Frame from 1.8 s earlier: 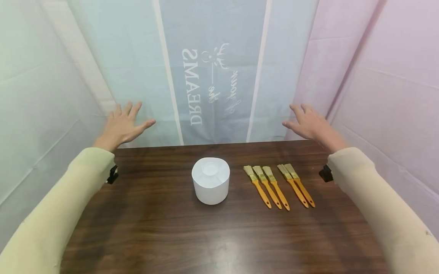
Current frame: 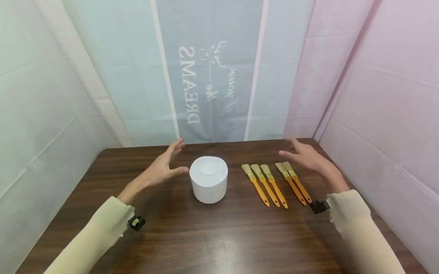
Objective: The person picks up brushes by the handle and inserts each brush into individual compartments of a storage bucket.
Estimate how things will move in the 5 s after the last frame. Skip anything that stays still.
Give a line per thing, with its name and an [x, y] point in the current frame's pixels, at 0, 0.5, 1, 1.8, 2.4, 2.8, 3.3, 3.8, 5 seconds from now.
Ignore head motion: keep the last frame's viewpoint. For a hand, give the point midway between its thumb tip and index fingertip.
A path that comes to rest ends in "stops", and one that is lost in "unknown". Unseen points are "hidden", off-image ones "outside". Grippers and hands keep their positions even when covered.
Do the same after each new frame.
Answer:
paintbrush with orange handle: [298, 182] [298, 182] [298, 182] [298, 182] [298, 182] [299, 182] [299, 181] [299, 179] [291, 173]
left hand: [188, 153] [196, 165] [201, 172] [204, 173] [203, 176] [204, 177] unknown
right hand: [288, 145] [294, 153] [295, 161] [300, 171] [298, 174] [298, 174] [298, 175] [299, 172] [292, 161]

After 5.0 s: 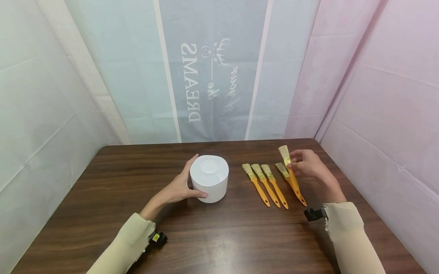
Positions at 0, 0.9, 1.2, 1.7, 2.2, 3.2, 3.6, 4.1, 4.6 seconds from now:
paintbrush with orange handle: [292, 174] [279, 166] [276, 164] [272, 164] [266, 162] [253, 160] [247, 159] [241, 157] [238, 156]
right hand: [293, 161] [281, 155] [279, 152] [273, 152] [267, 150] [254, 147] [249, 146] [243, 144] [241, 145]

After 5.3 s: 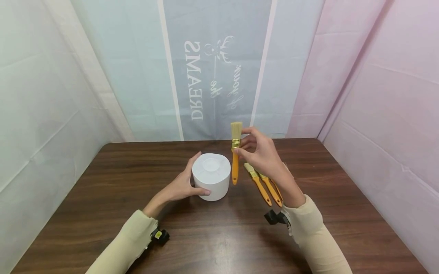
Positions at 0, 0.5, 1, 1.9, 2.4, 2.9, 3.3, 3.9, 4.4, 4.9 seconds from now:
paintbrush with orange handle: [235, 154] [234, 153] [230, 153] [228, 153] [228, 152] [225, 154] stops
right hand: [240, 143] [238, 141] [235, 142] [234, 142] [233, 142] [231, 143] stops

